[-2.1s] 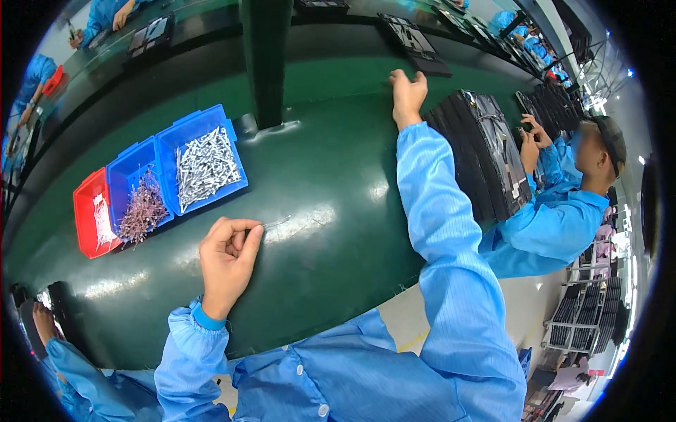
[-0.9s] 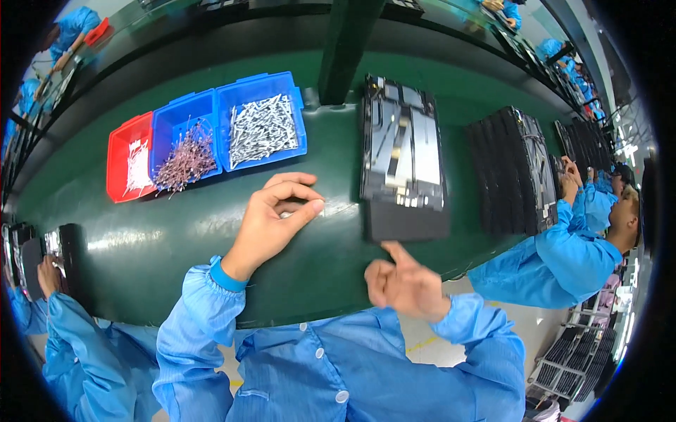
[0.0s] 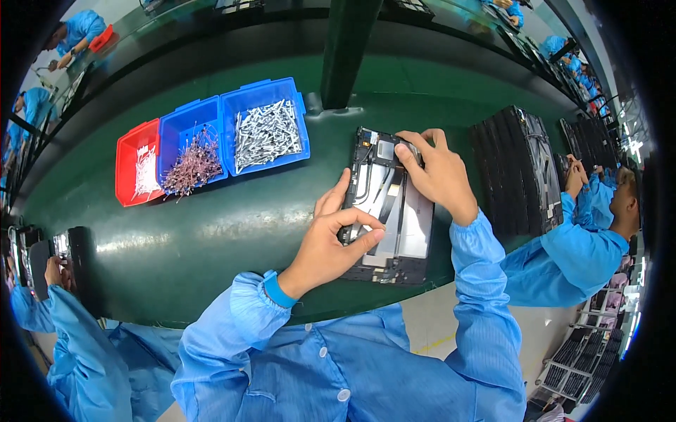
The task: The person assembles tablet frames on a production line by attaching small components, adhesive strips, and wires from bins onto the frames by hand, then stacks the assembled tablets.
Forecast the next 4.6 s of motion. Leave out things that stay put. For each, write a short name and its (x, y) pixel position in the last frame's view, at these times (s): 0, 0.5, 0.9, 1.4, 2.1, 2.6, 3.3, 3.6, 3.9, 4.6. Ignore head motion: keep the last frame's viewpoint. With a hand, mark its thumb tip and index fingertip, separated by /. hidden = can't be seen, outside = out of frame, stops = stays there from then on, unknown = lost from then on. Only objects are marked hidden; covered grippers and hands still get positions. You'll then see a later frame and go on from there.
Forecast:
open tablet frame: (391, 206) (375, 238) (362, 260) stops
small component with thin wires: (388, 230) (378, 269) (329, 253) (316, 241) (319, 221) (319, 222) (316, 225) (316, 225) (316, 225) (325, 222)
left hand: (379, 238)/(380, 228) (367, 274)/(368, 269) (315, 260)/(316, 253) (302, 243)/(303, 238) (311, 224)/(308, 221) (310, 222)/(307, 225) (309, 227)/(304, 227) (308, 226)/(303, 229) (307, 224)/(304, 226) (312, 226)/(307, 224)
right hand: (404, 148)/(406, 138) (399, 176)/(399, 166) (400, 172)/(412, 156) (329, 249)/(325, 238) (333, 227)/(333, 221) (332, 232)/(338, 226) (333, 233)/(337, 229) (335, 234)/(337, 231) (335, 235)/(338, 231) (342, 228)/(347, 224)

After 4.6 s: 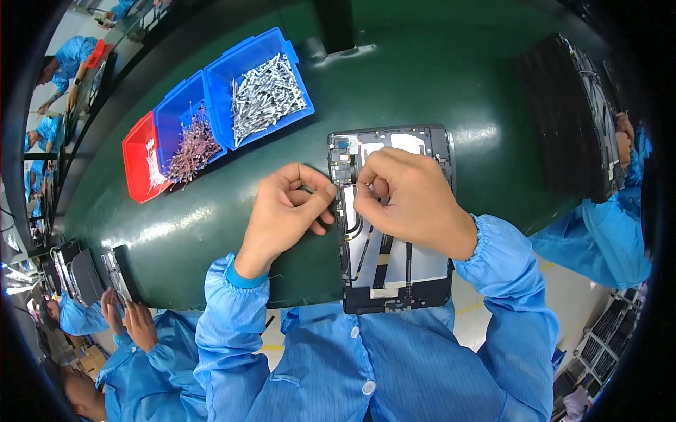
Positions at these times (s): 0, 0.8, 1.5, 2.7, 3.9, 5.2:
open tablet frame: (393, 232) (393, 232) (393, 232) (393, 232) (392, 226) (353, 78)
small silver button strip: hidden hidden (330, 155) (326, 170) (420, 176) (360, 157)
left hand: (333, 190)/(327, 188) (340, 181)/(337, 175) (324, 164)/(313, 144) (314, 166)/(315, 167) (369, 225)/(353, 186) (364, 149)/(350, 125)
right hand: (366, 191)/(371, 185) (284, 108)/(276, 108) (338, 157)/(341, 149) (344, 174)/(340, 167) (424, 180)/(428, 181) (371, 168)/(382, 161)

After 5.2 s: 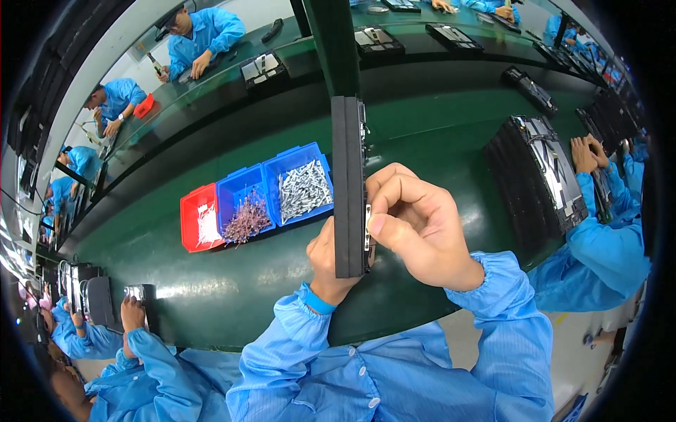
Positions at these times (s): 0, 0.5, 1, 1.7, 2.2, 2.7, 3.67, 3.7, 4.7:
open tablet frame: (365, 185) (368, 187) (371, 189) (373, 188) (370, 188) (386, 189) (440, 213) (461, 207) (568, 162)
black foam pad: (346, 188) (349, 189) (354, 191) (355, 190) (352, 190) (364, 193) hidden hidden hidden
small silver button strip: (368, 224) (371, 226) (375, 229) (377, 223) (374, 227) (387, 230) hidden hidden hidden
left hand: (372, 230)/(363, 215) (370, 233)/(363, 215) (370, 236)/(364, 216) (371, 237)/(361, 209) (373, 233)/(365, 209) (374, 235)/(353, 196) (380, 249)/(385, 238) (378, 253)/(382, 240) (363, 259)/(362, 251)
right hand: (372, 228)/(376, 225) (373, 231)/(379, 228) (383, 230)/(389, 234) (383, 240)/(388, 205) (377, 227)/(377, 189) (384, 236)/(384, 193) (518, 242)/(509, 221) (535, 239)/(526, 217) (601, 188)/(595, 192)

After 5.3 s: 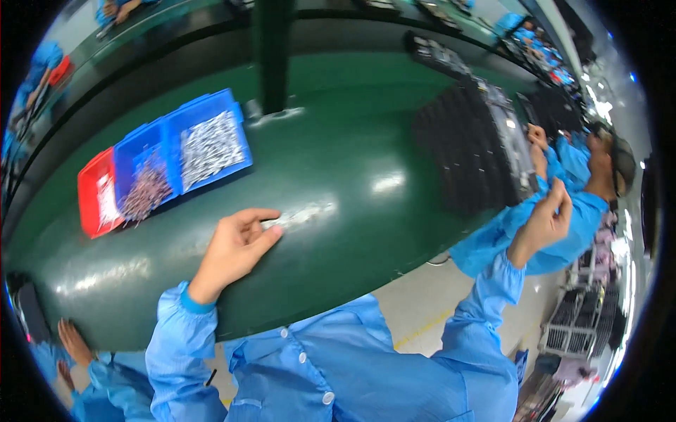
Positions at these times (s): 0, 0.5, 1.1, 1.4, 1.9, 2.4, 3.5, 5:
open tablet frame: (507, 137) (507, 137) (507, 137) (507, 137) (507, 137) (517, 140) outside outside
open tablet frame: (438, 54) (438, 54) (438, 54) (438, 54) (438, 54) (438, 54) (438, 54) (361, 28)
black foam pad: hidden hidden hidden hidden hidden (409, 63) (409, 63) (360, 55)
stack of tablet frames on foam pads: (471, 148) (471, 148) (471, 148) (471, 148) (471, 148) (483, 148) (312, 34) (249, 35)
small component with thin wires: hidden hidden (160, 198) (152, 189) (269, 197) (285, 205) (289, 213) (299, 207)
left hand: (281, 230)/(280, 217) (191, 215)/(184, 205) (161, 208)/(156, 201) (151, 195)/(149, 193) (259, 203)/(260, 199) (276, 208)/(277, 207) (280, 216)/(278, 211) (292, 212)/(290, 207)
right hand: (558, 184)/(556, 180) (329, 167)/(341, 172) (313, 147)/(322, 154) (311, 149)/(320, 155) (341, 129)/(337, 133) (526, 190)/(504, 178) (357, 59)/(348, 56) (383, 47)/(381, 56)

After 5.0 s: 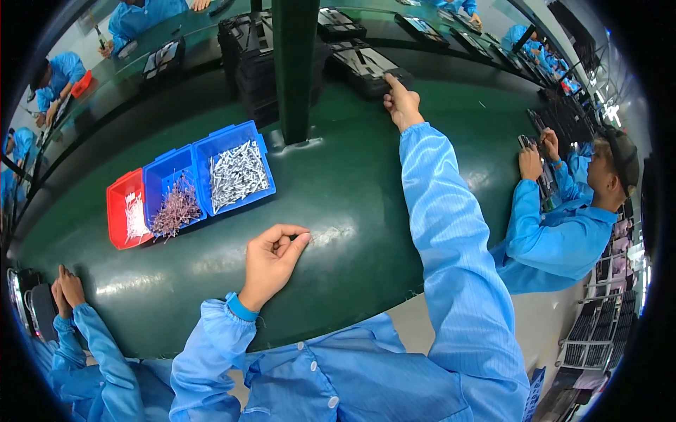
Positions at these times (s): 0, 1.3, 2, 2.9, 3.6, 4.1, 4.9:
open tablet frame: (365, 60) (362, 258) (344, 261) (324, 282) stops
black foam pad: (367, 85) (313, 230) (294, 224) hidden hidden hidden hidden
small component with thin wires: (314, 232) hidden (308, 257) (316, 292) (280, 268) (284, 259) (280, 258)
left hand: (307, 237)/(305, 232) (335, 287)/(337, 276) (301, 263)/(299, 258) (313, 297)/(310, 290) (275, 273)/(273, 266) (272, 270)/(265, 248) (273, 263)/(271, 264)
right hand: (388, 75)/(386, 84) (384, 329)/(375, 347) (374, 225)/(384, 199) (337, 222)/(353, 214) (292, 275)/(286, 266) (296, 265)/(295, 258) (292, 268)/(299, 264)

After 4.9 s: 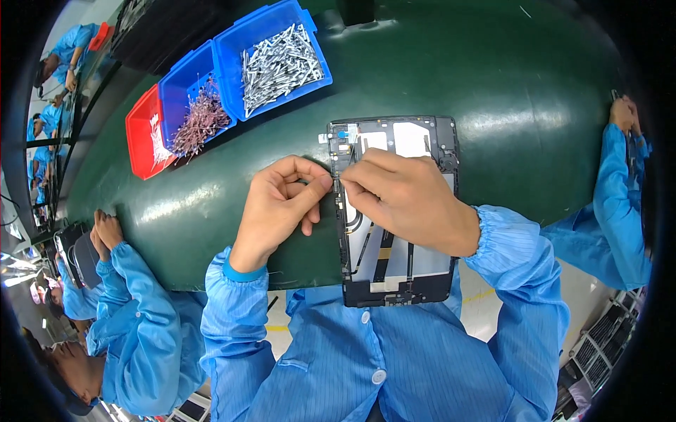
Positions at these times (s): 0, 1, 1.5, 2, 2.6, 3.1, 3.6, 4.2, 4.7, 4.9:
small silver button strip: hidden hidden hidden hidden hidden hidden (274, 50) (320, 130) (324, 148) (318, 152)
left hand: (328, 180)/(325, 181) (328, 187)/(323, 182) (340, 177)/(328, 174) (335, 178)/(328, 172) (310, 149)/(311, 145) (311, 146)/(313, 147) (319, 148)/(320, 146) (328, 150)/(325, 148) (311, 144)/(316, 144) (304, 143)/(315, 148)
right hand: (352, 192)/(362, 186) (359, 191)/(359, 185) (368, 184)/(376, 178) (334, 59)/(337, 54) (296, 62)/(297, 61) (303, 67)/(309, 65) (282, 52)/(292, 46) (327, 135)/(327, 133) (342, 150)/(342, 145) (337, 156)/(338, 152)

